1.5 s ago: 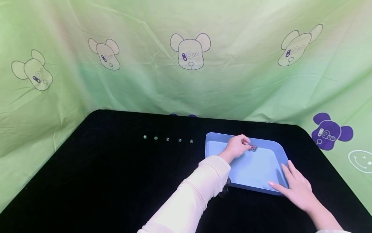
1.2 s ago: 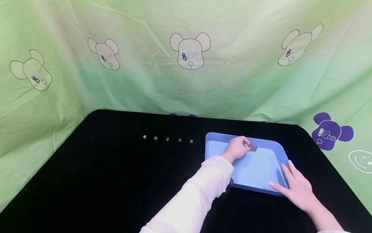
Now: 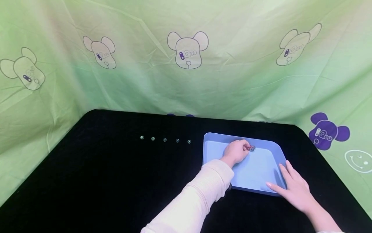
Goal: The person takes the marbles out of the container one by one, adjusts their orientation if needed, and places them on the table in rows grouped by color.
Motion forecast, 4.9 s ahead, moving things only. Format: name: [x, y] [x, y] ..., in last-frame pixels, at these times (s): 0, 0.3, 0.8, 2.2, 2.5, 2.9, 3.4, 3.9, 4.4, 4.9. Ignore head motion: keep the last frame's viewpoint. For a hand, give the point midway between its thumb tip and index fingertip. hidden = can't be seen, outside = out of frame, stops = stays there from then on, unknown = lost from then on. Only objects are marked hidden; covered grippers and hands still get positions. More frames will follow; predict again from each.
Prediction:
red glass marble: hidden hidden [246, 149] [245, 149] [248, 148] [250, 149] [249, 153] [236, 151] [219, 148] [207, 146]
left hand: [258, 150] [258, 150] [259, 151] [255, 151] [258, 151] [260, 151] [259, 154] [247, 153] [230, 149] [218, 147]

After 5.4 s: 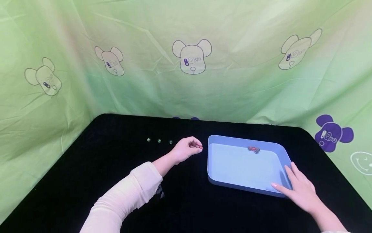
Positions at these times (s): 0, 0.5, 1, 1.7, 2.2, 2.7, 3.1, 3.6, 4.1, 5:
red glass marble: [201, 148] [194, 151] [193, 154] [194, 156] stops
left hand: [211, 148] [205, 152] [204, 155] [204, 157] [204, 158] [204, 158] [203, 157] [200, 157] [207, 159] [227, 161]

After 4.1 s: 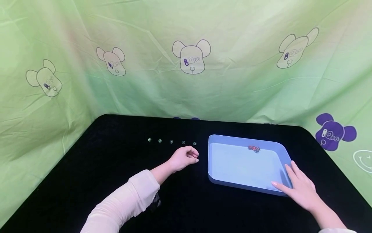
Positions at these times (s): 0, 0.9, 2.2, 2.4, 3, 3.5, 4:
left hand: [207, 158] [228, 159] [254, 157] [258, 158] [267, 160] [272, 155] [270, 152]

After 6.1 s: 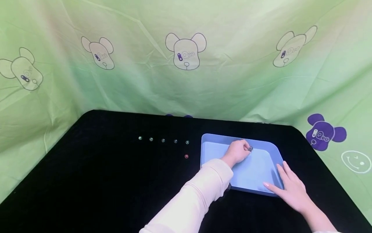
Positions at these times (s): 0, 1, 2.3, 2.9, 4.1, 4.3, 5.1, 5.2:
dark reddish glass marble: hidden hidden [249, 152] [247, 152] [244, 154] [241, 157] [222, 166] [221, 166]
left hand: [259, 151] [261, 150] [261, 153] [259, 154] [254, 156] [250, 158] [232, 166] [231, 167]

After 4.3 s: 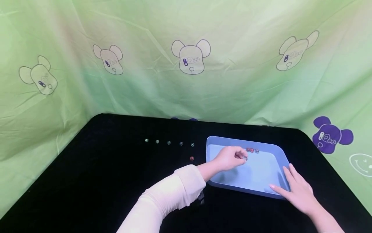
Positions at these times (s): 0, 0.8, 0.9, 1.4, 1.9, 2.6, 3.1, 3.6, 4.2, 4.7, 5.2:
dark reddish glass marble: [245, 159] [226, 167] [226, 167] [214, 167] [194, 161] [183, 155] stops
left hand: [255, 159] [237, 168] [236, 168] [224, 168] [205, 162] [194, 156] [192, 157] [192, 158] [191, 157] [190, 154] [198, 155]

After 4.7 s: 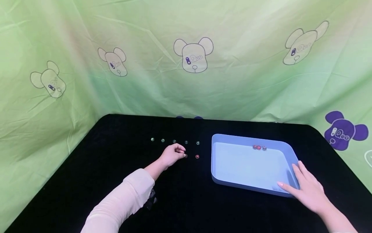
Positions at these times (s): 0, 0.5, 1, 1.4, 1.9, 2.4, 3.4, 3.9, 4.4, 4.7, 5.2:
left hand: [195, 153] [203, 154] [216, 157] [228, 157] [240, 155] [249, 151] [262, 155] [272, 154] [273, 149] [272, 146] [268, 145]

